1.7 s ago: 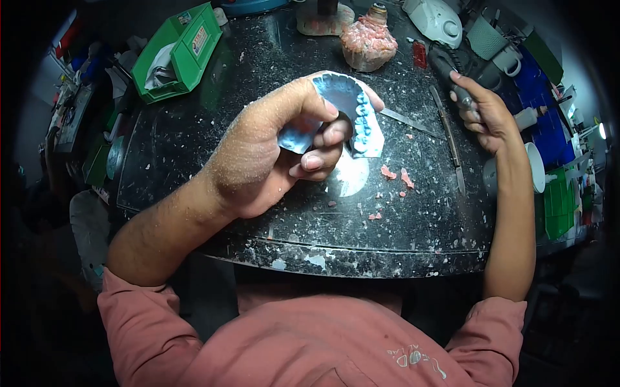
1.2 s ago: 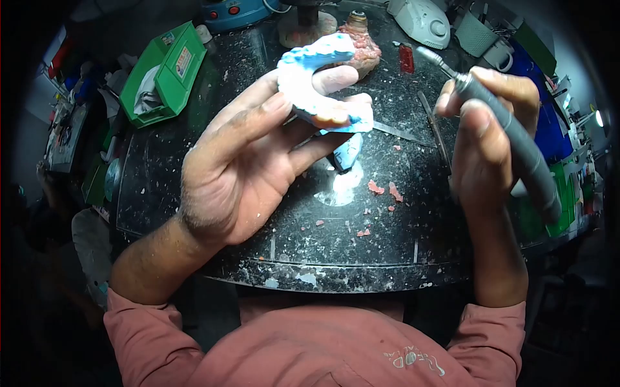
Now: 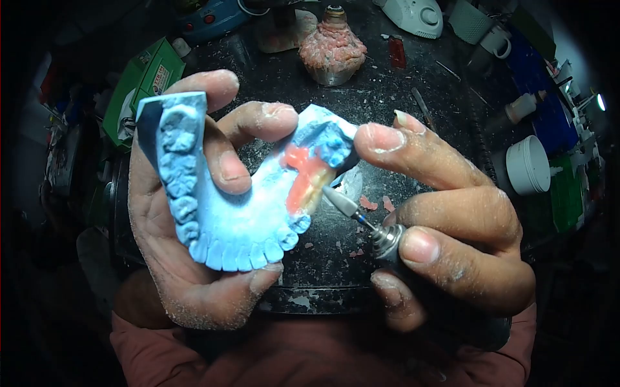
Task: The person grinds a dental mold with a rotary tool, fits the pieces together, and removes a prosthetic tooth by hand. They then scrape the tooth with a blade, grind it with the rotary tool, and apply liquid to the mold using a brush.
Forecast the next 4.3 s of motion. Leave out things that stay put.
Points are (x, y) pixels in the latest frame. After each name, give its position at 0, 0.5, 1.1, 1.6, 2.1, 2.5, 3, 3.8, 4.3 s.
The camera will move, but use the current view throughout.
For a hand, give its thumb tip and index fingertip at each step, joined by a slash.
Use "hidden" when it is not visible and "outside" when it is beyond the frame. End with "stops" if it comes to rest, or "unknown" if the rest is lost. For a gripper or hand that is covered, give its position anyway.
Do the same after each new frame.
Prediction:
blue horseshoe-shaped lower dental mold with pink wax: (237, 208) (236, 214) (240, 216) (243, 213) (246, 212) (245, 210) (246, 213) (246, 213) (252, 141)
gray rotary tool handpiece: (426, 276) (425, 278) (435, 275) (434, 275) (434, 275) (435, 273) (437, 271) (435, 272) (520, 130)
small ivory prosthetic tooth: (320, 181) (318, 184) (322, 188) (322, 185) (324, 184) (322, 182) (323, 183) (324, 185) (298, 132)
left hand: (267, 307)/(209, 64) (271, 305)/(194, 74) (264, 327)/(210, 73) (272, 323)/(216, 72) (272, 321)/(213, 74) (269, 319)/(214, 79) (270, 319)/(213, 76) (272, 324)/(221, 76) (196, 183)/(248, 92)
right hand: (368, 274)/(412, 236) (369, 271)/(405, 234) (374, 252)/(415, 216) unknown

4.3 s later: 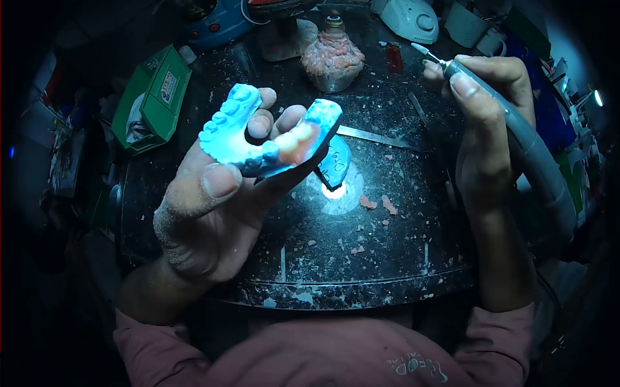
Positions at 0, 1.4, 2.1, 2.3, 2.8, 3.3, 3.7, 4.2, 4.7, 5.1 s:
blue horseshoe-shaped lower dental mold with pink wax: (262, 140) (402, 76) (385, 64) (362, 106) (333, 132) (333, 140) (332, 146) (342, 156) (352, 218) (353, 242)
blue upper dental mold: (334, 163) (333, 160) (286, 102) (294, 114) (294, 134) (291, 139) (293, 148) (330, 121) (344, 168) (343, 201)
gray rotary tool handpiece: (509, 126) hidden hidden hidden (453, 99) stops
small ivory prosthetic tooth: (302, 133) (382, 82) (357, 82) hidden hidden hidden hidden hidden (377, 201) (377, 232)
left hand: (214, 173)/(256, 97) (334, 185)/(329, 127) (235, 99)/(294, 88) (270, 152)/(287, 75) (313, 197)/(284, 73) (319, 207)/(283, 71) (329, 224)/(277, 65) (322, 192)/(299, 95) (319, 252)/(286, 129) (328, 261)/(305, 164)
right hand: (468, 84)/(460, 62) (432, 63)/(387, 78) (453, 70)/(381, 40) (390, 167)/(381, 49) (334, 217)/(358, 83) (342, 218)/(348, 90) (331, 233)/(349, 99) (350, 200)/(349, 93) (348, 259)/(392, 124) (352, 248)/(402, 162)

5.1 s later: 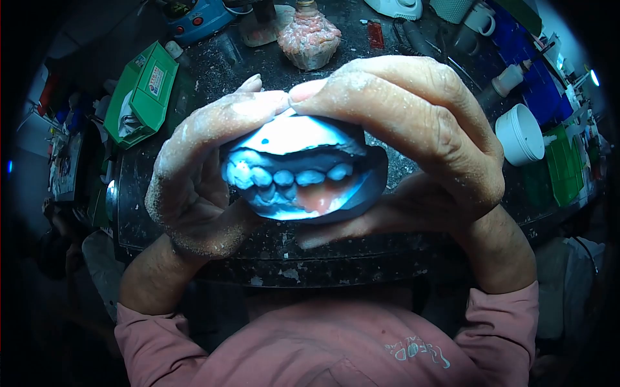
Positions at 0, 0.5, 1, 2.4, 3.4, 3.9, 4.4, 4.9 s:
blue horseshoe-shaped lower dental mold with pink wax: (310, 196) (311, 191) (320, 183) (314, 180) (315, 189) (323, 205) (328, 193) (259, 226)
blue upper dental mold: (294, 152) (293, 143) (299, 138) (294, 134) (300, 140) (295, 154) (298, 143) (297, 174)
small ivory prosthetic tooth: (336, 186) (334, 177) (323, 173) (325, 168) (338, 173) (326, 196) hidden hidden
left hand: (297, 226)/(249, 116) (291, 249)/(250, 103) (290, 220)/(249, 92) (288, 210)/(254, 100) (290, 222)/(254, 104) (299, 230)/(256, 112) (301, 215)/(256, 95) (322, 222)/(240, 115)
right hand: (319, 210)/(335, 96) (321, 215)/(328, 83) (306, 195)/(318, 96) (309, 211)/(312, 94) (311, 218)/(308, 99) (314, 204)/(318, 101) (313, 196)/(307, 101) (328, 180)/(310, 123)

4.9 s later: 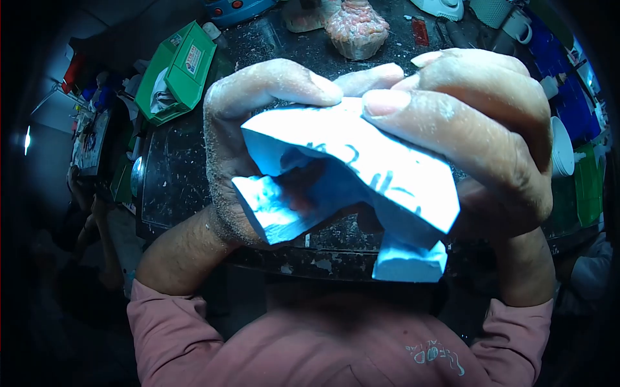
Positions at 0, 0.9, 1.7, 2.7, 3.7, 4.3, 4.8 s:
blue horseshoe-shaped lower dental mold with pink wax: (315, 211) (313, 135) (364, 157) (374, 171) (374, 174) (369, 168) (377, 165)
blue upper dental mold: (358, 160) (370, 100) (404, 84) (412, 91) stops
small ivory prosthetic tooth: hidden hidden (320, 121) hidden (368, 129) (372, 127) (374, 126)
left hand: (372, 213)/(319, 86) (327, 162)/(301, 72) (324, 130)/(330, 55) (351, 139)/(342, 103) (353, 141)/(344, 106) (352, 143)/(343, 111) (347, 141)/(338, 104)
right hand: (385, 171)/(393, 106) (387, 153)/(407, 76) (395, 101)/(397, 60) (386, 148)/(375, 126) (379, 136)/(386, 115) (374, 138)/(388, 125) (386, 129)/(396, 118)

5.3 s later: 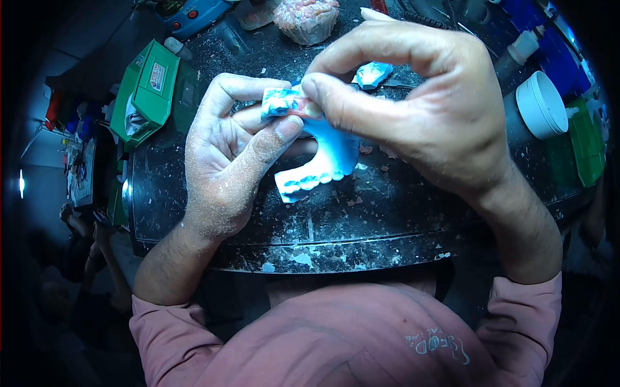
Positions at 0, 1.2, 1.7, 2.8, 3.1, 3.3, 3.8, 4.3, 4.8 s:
blue horseshoe-shaped lower dental mold with pink wax: (327, 147) (283, 141) (283, 141) (283, 141) (283, 141) (283, 141) (441, 120) outside outside
blue upper dental mold: (373, 74) (373, 74) (373, 74) (373, 74) (373, 74) (370, 66) (363, 51) (280, 28) (184, 22)
small ivory prosthetic tooth: (312, 106) (269, 92) (287, 91) hidden hidden hidden hidden hidden hidden
left hand: (285, 124)/(279, 87) (253, 132)/(246, 86) (272, 115)/(267, 87) (254, 78)/(255, 72) (261, 65)/(270, 68) (260, 45)/(268, 57) (372, 78)/(378, 43) (226, 20)/(298, 3) (134, 41)/(183, 4)
right hand: (334, 77)/(327, 74) (296, 112)/(282, 88) (307, 95)/(312, 87) (299, 124)/(337, 91) (350, 49)/(383, 30) (296, 105)/(327, 68) (429, 116)/(399, 103) outside outside

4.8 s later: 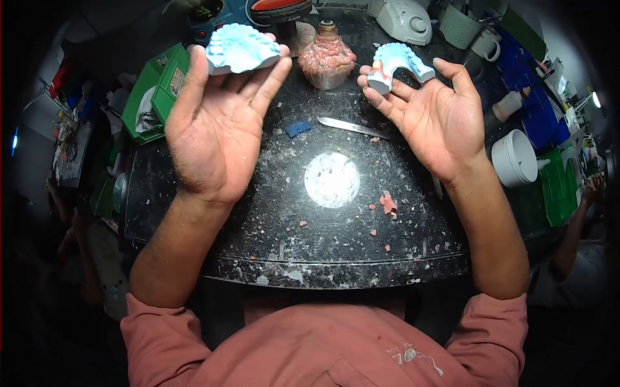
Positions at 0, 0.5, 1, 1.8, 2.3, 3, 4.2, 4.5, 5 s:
blue horseshoe-shaped lower dental mold with pink wax: (397, 64) (375, 85) (351, 94) (344, 102) (362, 127) (362, 158) (340, 134) (353, 149) (357, 148)
blue upper dental mold: (242, 50) (312, 79) (308, 89) (306, 97) (327, 147) (335, 109) (322, 92) (322, 110) (322, 108)
left hand: (194, 50)/(242, 31) (309, 122)/(301, 42) (326, 140)/(304, 37) (328, 146)/(291, 47) (337, 130)/(343, 100) (303, 163)/(275, 79) (331, 167)/(297, 50) (335, 177)/(308, 58) (333, 188)/(294, 57)
right hand: (439, 58)/(386, 55) (341, 168)/(399, 37) (336, 172)/(359, 57) (332, 176)/(349, 62) (321, 179)/(336, 59) (352, 191)/(377, 79) (360, 165)/(394, 95) (350, 183)/(404, 75) (348, 192)/(405, 91)

